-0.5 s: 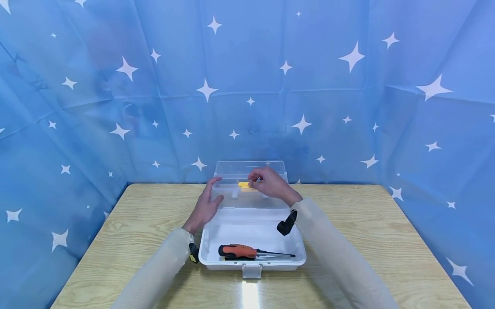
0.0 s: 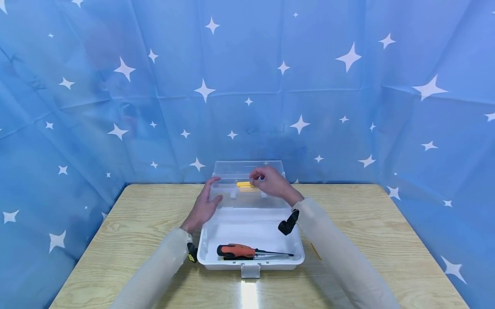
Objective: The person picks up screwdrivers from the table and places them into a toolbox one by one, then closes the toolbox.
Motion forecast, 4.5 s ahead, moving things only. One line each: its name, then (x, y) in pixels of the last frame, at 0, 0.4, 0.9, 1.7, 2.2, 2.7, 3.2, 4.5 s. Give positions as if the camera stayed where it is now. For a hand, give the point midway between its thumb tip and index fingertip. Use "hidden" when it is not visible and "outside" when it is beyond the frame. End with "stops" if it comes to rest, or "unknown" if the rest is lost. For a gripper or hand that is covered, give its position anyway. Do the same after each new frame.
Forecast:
right hand: (255, 182) (259, 180) (270, 177) (297, 182) (307, 191) (314, 203) (318, 214) (312, 227)

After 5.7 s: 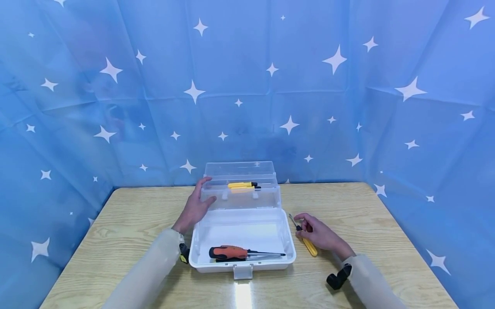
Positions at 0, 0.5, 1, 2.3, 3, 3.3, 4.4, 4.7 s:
small yellow screwdriver with black collar: (303, 235) (303, 234) (304, 232) (309, 226) (312, 219) (314, 213) (312, 201) (310, 198)
right hand: (302, 227) (302, 227) (304, 226) (309, 218) (311, 211) (313, 205) (310, 193) (309, 192)

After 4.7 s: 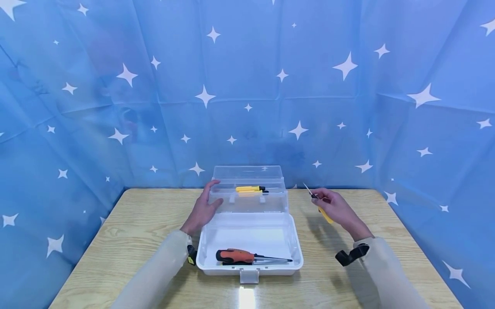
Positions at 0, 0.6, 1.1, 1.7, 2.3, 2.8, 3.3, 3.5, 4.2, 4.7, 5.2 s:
small yellow screwdriver with black collar: (319, 203) (313, 199) (307, 193) (295, 184) (286, 179) (276, 178) (270, 179) (267, 179) (260, 180) stops
right hand: (317, 197) (311, 192) (305, 187) (296, 183) (286, 178) (277, 177) (270, 178) (267, 179) (260, 180) stops

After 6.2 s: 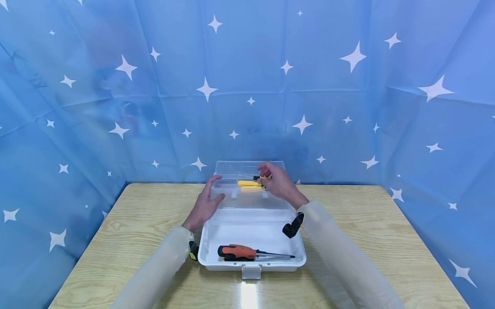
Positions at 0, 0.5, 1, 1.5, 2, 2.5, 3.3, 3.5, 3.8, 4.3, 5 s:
left hand: (228, 185) (228, 185) (228, 185) (227, 183) (220, 180) (214, 178) (213, 177) (213, 176) (214, 175) (215, 174) (212, 170)
right hand: (263, 176) (264, 177) (265, 177) (278, 172) (296, 172) (296, 177) (297, 176) (298, 175) (300, 174) (297, 174) (304, 170)

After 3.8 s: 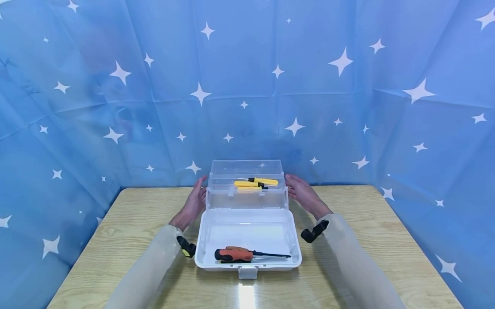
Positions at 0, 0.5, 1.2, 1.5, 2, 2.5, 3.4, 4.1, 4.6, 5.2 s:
white toolbox with clear lid: (247, 221) (248, 223) (251, 220) (253, 218) (254, 215) (255, 215) (255, 218) (255, 226) stops
left hand: (209, 178) (210, 177) (206, 173) (204, 171) (205, 169) (205, 170) (204, 181) (209, 196) (209, 209) (212, 221)
right hand: (293, 175) (291, 175) (297, 171) (300, 169) (305, 168) (309, 169) (313, 180) (313, 194) (313, 212) (310, 225)

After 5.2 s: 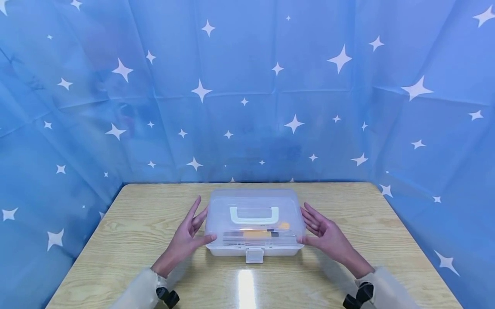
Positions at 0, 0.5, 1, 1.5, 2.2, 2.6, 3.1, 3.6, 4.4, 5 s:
left hand: (212, 216) (214, 218) (221, 212) (247, 212) (250, 208) (250, 208) unknown
right hand: (308, 220) (308, 223) (302, 220) (279, 223) (254, 245) (255, 259) (253, 265) (255, 264) (253, 268) (258, 266)

